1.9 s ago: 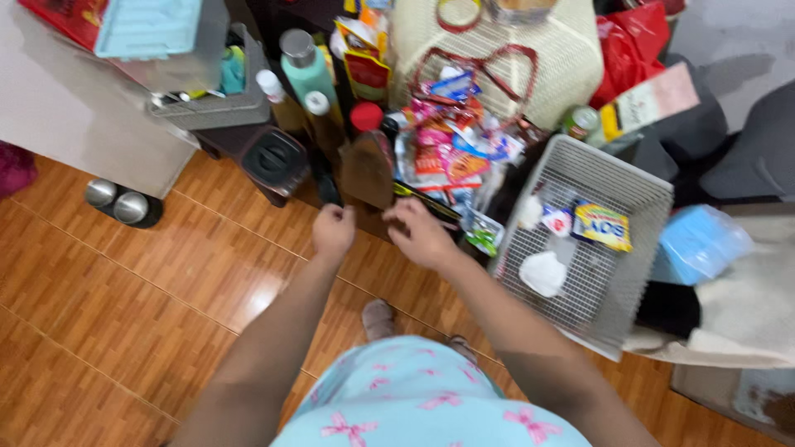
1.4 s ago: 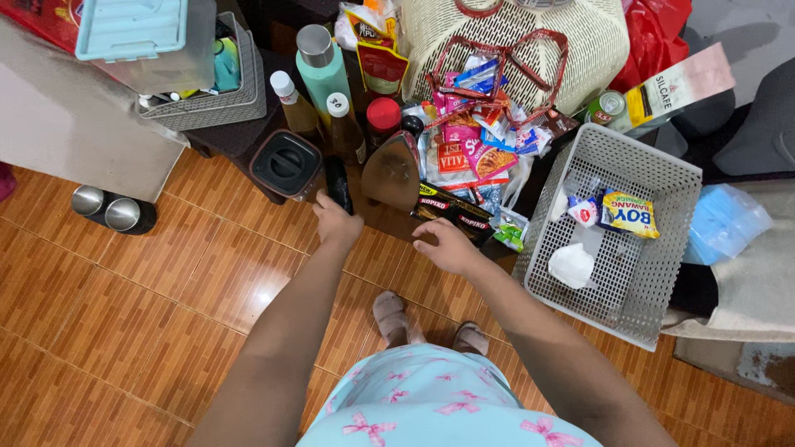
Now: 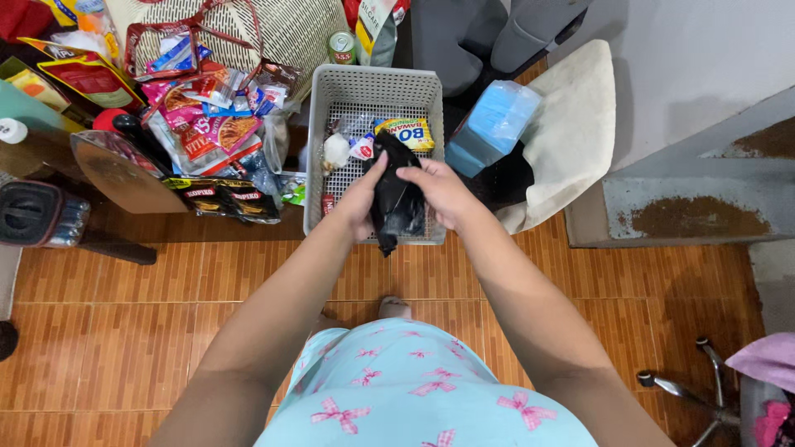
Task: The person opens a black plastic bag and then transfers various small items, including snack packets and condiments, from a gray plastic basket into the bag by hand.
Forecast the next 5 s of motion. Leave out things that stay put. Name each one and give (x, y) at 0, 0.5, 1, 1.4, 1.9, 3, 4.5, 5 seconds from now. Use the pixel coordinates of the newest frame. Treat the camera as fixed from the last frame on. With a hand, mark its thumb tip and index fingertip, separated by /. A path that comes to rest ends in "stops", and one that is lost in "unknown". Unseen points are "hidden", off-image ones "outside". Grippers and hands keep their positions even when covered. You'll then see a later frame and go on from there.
black plastic bag: (397, 196) (423, 174) (412, 169) (453, 147) (484, 145) (511, 173) (538, 138) (482, 130)
left hand: (383, 154)/(405, 173) (361, 169)/(385, 178) (348, 181)/(373, 178) (356, 157)/(391, 171) (381, 173)/(396, 177) (383, 175)/(395, 183) (377, 173)/(372, 170) (317, 171)/(326, 166)
right hand: (402, 171)/(396, 174) (451, 149)/(442, 141) (462, 125)/(443, 125) (557, 91)/(501, 94) (597, 79)/(565, 85) (642, 124)/(638, 159) (737, 93)/(709, 76) (684, 73)/(650, 65)

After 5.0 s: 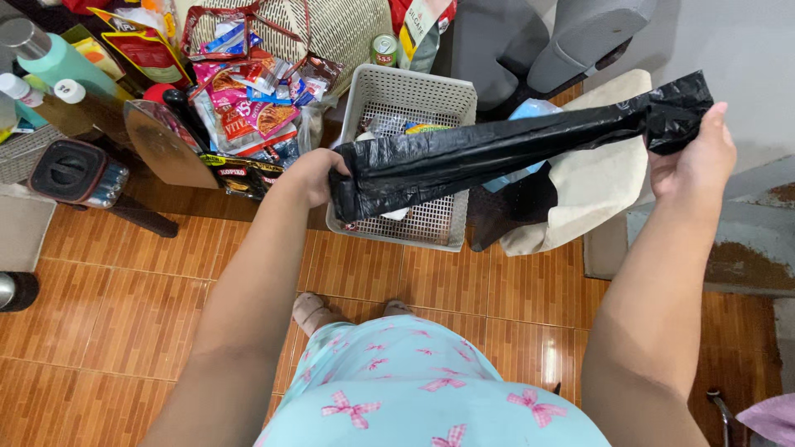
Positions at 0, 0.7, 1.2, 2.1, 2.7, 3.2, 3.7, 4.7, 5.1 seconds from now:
black plastic bag: (512, 145) (501, 168) (414, 203) (425, 164) (394, 161) (402, 145) (460, 128) (446, 135) (410, 190)
left hand: (345, 167)/(353, 163) (332, 180)/(348, 161) (359, 145)/(350, 147) (351, 147)/(362, 141) (364, 149)/(373, 152) (347, 170)/(357, 176) (310, 120)/(321, 165) (98, 123)/(99, 95) (370, 153)/(350, 174)
right hand: (731, 107)/(696, 97) (711, 128)/(679, 124) (476, 160)/(507, 124) (440, 135)/(449, 129) (416, 168)/(425, 158) (442, 150)/(450, 141) (521, 127)/(530, 121) (633, 98)/(668, 25) (451, 138)/(390, 98)

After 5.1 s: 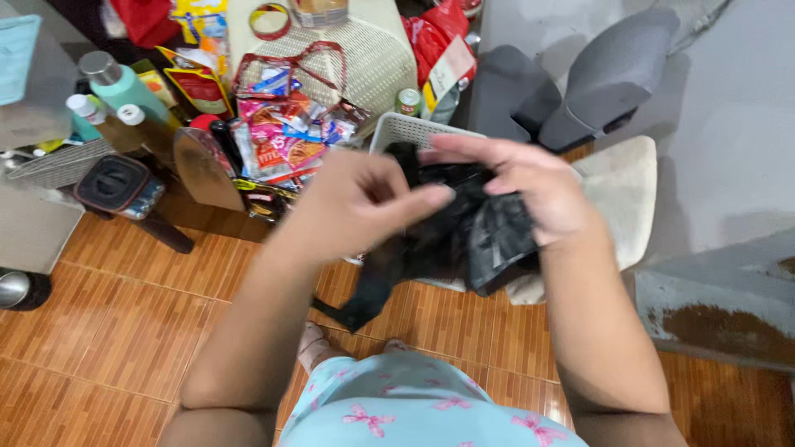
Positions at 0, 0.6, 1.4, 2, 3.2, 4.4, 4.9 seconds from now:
black plastic bag: (453, 230) (396, 251) (378, 252) (214, 350) outside outside outside
left hand: (421, 193)/(399, 208) (395, 203)/(389, 229) (362, 214)/(319, 173) (152, 349)/(160, 344) outside outside outside
right hand: (498, 189)/(444, 146) (432, 229)/(395, 179) (384, 207)/(390, 196) (158, 303)/(172, 304) outside/(12, 397) outside outside

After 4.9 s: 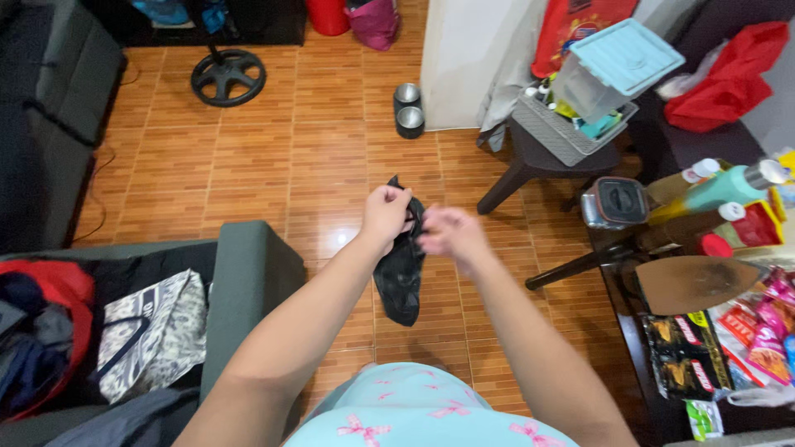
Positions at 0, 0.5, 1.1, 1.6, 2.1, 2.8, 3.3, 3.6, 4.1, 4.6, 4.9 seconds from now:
black plastic bag: (400, 263) (421, 245) (418, 237) (428, 185) (439, 199) (431, 267) (429, 226) (437, 209) (444, 215) (458, 269) (476, 241)
left hand: (411, 190)/(407, 200) (421, 181)/(403, 178) (433, 210)/(429, 214) (352, 182)/(360, 183) (320, 163)/(331, 162) (395, 278)/(386, 257) (361, 207)/(366, 197) (346, 190)/(354, 183) (354, 203)/(358, 191) (459, 187)/(469, 197) (432, 235)/(415, 226)
right hand: (431, 218)/(429, 214) (432, 208)/(442, 208) (446, 188)/(451, 198) (520, 186)/(509, 178) (570, 176)/(554, 177) (476, 233)/(465, 227) (509, 231)/(494, 222) (523, 219)/(511, 212) (531, 233)/(521, 219) (463, 237)/(453, 227) (512, 209)/(503, 210)

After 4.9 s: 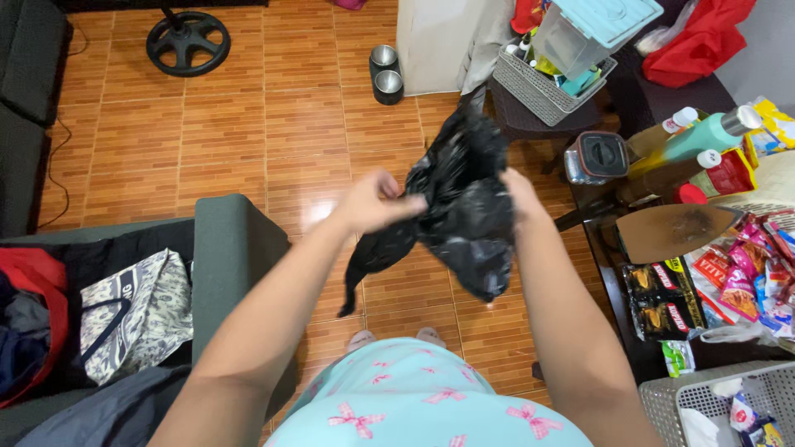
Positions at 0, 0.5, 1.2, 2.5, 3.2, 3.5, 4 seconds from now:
black plastic bag: (457, 205) (424, 133) (420, 116) (449, 127) (420, 196) (406, 163) (407, 162)
left hand: (413, 201)/(395, 193) (398, 170)/(398, 180) (411, 176)/(406, 185) (400, 170)/(402, 179) (364, 142)/(384, 155) (387, 141)/(406, 156) (419, 177)/(424, 180)
right hand: (493, 171)/(484, 172) (472, 171)/(485, 189) (424, 166)/(421, 183) (522, 125)/(518, 143) (427, 222)/(412, 251) (440, 194)/(429, 198) (457, 177)/(448, 188)

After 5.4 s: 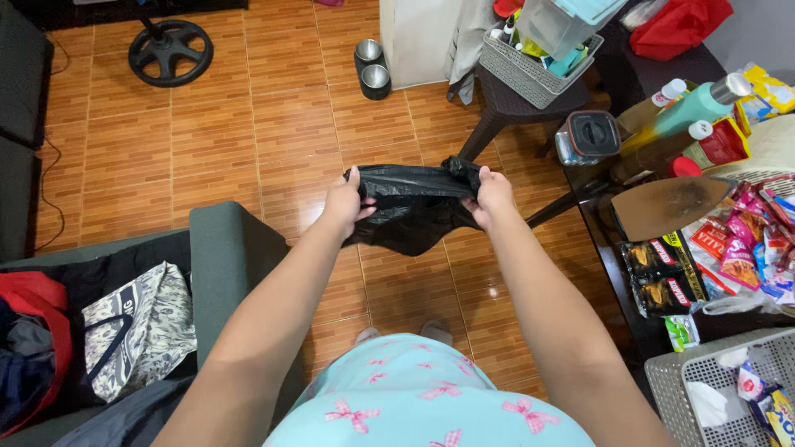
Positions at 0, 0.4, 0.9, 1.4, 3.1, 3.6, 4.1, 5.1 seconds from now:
black plastic bag: (414, 205) (381, 193) (353, 172) (395, 160) (367, 164) (349, 135) (332, 109) (397, 197)
left hand: (355, 167)/(367, 177) (331, 132)/(338, 144) (297, 88)/(306, 105) (231, 103)/(232, 133) (248, 1)/outside unknown
right hand: (484, 164)/(475, 169) (548, 132)/(555, 119) (457, 175)/(453, 166) (547, 155)/(536, 139) (414, 224)/(437, 200) (347, 260)/(370, 210) (416, 179)/(406, 180) (432, 128)/(441, 126)

